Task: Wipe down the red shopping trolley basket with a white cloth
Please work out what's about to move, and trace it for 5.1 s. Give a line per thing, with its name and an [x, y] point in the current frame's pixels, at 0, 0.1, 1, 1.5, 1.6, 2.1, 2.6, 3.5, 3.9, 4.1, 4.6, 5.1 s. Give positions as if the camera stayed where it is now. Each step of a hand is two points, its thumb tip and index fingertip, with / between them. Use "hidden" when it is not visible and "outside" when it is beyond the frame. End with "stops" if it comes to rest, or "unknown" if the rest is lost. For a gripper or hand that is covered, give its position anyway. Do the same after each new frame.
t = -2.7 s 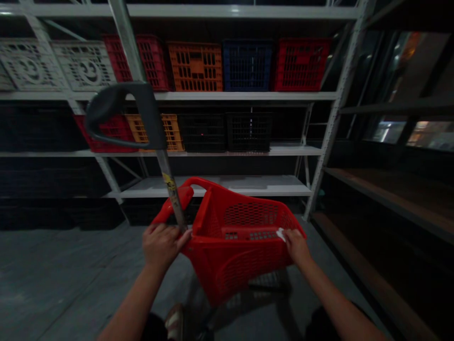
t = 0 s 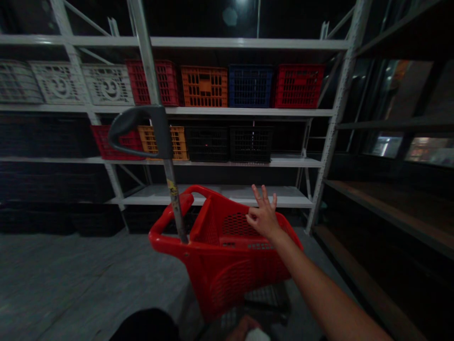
white cloth: hidden [252, 331] [253, 317] [246, 305] [250, 306] [249, 305] [241, 312] [239, 297] [238, 299] [253, 261] [242, 254] [223, 252]
right hand: [249, 214]/[252, 218] [248, 220]/[253, 225] [255, 289]/[255, 298] [250, 282]/[248, 282] [250, 284]/[249, 285] [254, 278]/[254, 282] [244, 277]/[245, 279] [239, 295]/[231, 280] [247, 287]/[237, 281] [251, 256]/[251, 251] [249, 259]/[237, 253] [229, 260]/[217, 246]

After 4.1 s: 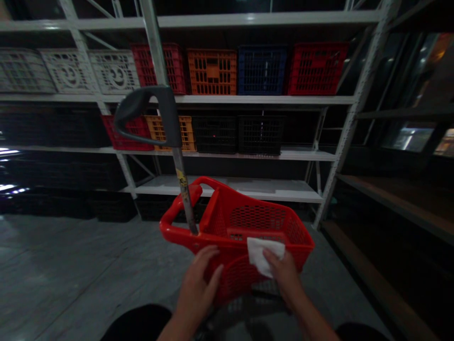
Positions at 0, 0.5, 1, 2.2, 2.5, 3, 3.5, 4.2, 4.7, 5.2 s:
white cloth: [264, 255] [252, 247] [232, 244] [218, 237] [246, 244] [248, 242] [240, 243] [249, 242] [257, 222] [237, 240]
left hand: [221, 266]/[221, 252] [202, 227]/[193, 230] stops
right hand: [262, 250]/[261, 245] [259, 252]/[246, 245] [239, 252]/[227, 238] [220, 233]/[217, 238] [245, 239]/[241, 243] [249, 242]/[243, 239] [248, 244]/[238, 241] [257, 244]/[250, 241] [257, 231]/[250, 224] [239, 243]/[235, 236]

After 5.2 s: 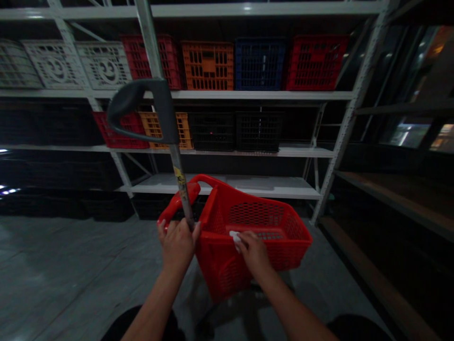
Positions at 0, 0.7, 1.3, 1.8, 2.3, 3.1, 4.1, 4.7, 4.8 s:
red shopping trolley: [238, 240] [238, 240] [239, 239] [239, 237] [238, 238] [235, 234] [231, 230] stops
white cloth: [236, 240] [221, 232] [230, 233] [231, 233] [280, 239] [286, 243] [279, 246] [270, 264] [266, 270]
left hand: [201, 225]/[193, 227] [197, 226]/[191, 227] [200, 220]/[191, 222] [199, 219]/[192, 220] [199, 217]/[192, 218] [192, 211]/[186, 211] [248, 240]/[245, 245] [244, 240]/[243, 244] [243, 241]/[241, 246]
right hand: [239, 243]/[235, 235] [220, 236]/[217, 238] [234, 237]/[228, 237] [232, 237]/[230, 232] [282, 242]/[275, 236] [293, 250]/[284, 241] [288, 250]/[281, 248] [276, 262]/[270, 261] [271, 271]/[264, 269]

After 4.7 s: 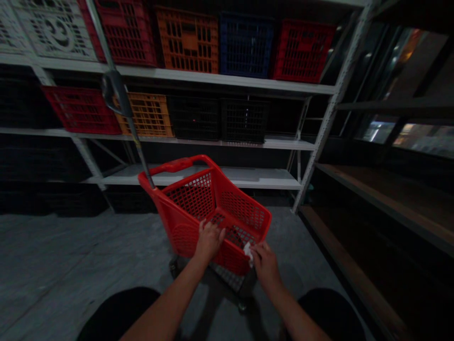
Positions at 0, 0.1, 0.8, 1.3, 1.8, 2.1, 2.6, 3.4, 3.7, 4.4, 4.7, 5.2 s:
white cloth: [248, 251] [244, 257] [248, 249] [260, 233] [226, 265] [243, 246] [246, 242] [250, 232] [246, 243] [247, 247] [247, 243] [243, 247]
left hand: [224, 230]/[223, 234] [222, 230]/[221, 236] [214, 236]/[213, 242] [210, 239]/[211, 245] [208, 232]/[212, 227] [241, 249]/[231, 232] [238, 251]/[229, 260] [229, 262]/[219, 273] [217, 269]/[207, 279] [208, 271]/[197, 279] [217, 262]/[210, 266] [238, 261]/[230, 265]
right hand: [254, 248]/[248, 248] [249, 257]/[242, 256] [253, 249]/[247, 249] [264, 233]/[259, 235] [231, 267]/[222, 269] [249, 244]/[243, 246] [252, 244]/[248, 247] [260, 231]/[255, 230] [252, 254]/[247, 249] [252, 241]/[248, 242] [247, 244]/[248, 244] [246, 244]/[240, 243]

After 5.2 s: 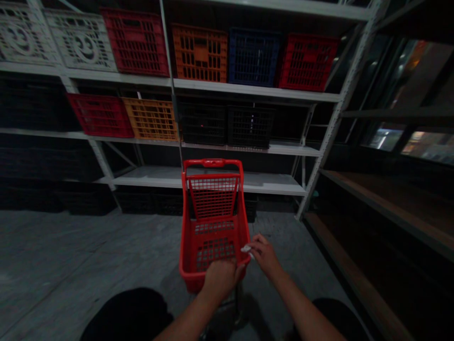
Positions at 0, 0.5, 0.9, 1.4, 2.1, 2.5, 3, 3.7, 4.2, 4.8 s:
white cloth: [247, 250] [244, 264] [245, 239] [241, 236] [232, 245] [234, 229] [230, 233] [221, 238] [238, 213] [241, 211]
left hand: [242, 264]/[234, 268] [239, 265]/[231, 268] [236, 268]/[226, 272] [231, 270]/[223, 274] [220, 276]/[211, 282] [215, 280]/[205, 285] [206, 277]/[197, 282] [217, 256]/[213, 256] [204, 257]/[200, 260] [197, 255]/[194, 255]
right hand: [250, 248]/[244, 246] [250, 267]/[243, 267] [248, 237]/[243, 232] [240, 240]/[237, 240] [234, 251]/[227, 250] [237, 233]/[231, 233] [231, 236]/[227, 235] [223, 243]/[216, 241] [240, 216]/[234, 215] [243, 214]/[238, 214]

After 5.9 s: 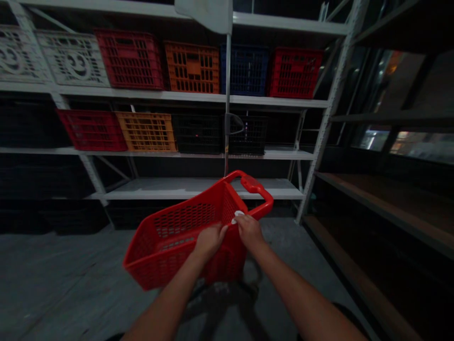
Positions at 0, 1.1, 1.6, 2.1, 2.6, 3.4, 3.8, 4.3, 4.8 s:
white cloth: [237, 217] [257, 228] [257, 230] [259, 216] [261, 203] [263, 206] [266, 212] [271, 220] [263, 242]
left hand: [225, 227]/[220, 233] [229, 231]/[222, 237] [228, 233]/[222, 239] [227, 237]/[221, 242] [222, 240]/[217, 244] [222, 241]/[216, 245] [223, 239]/[218, 243] [219, 240]/[213, 246] [244, 229]/[244, 230]
right hand: [238, 222]/[231, 220] [262, 230]/[257, 227] [265, 231]/[258, 227] unknown

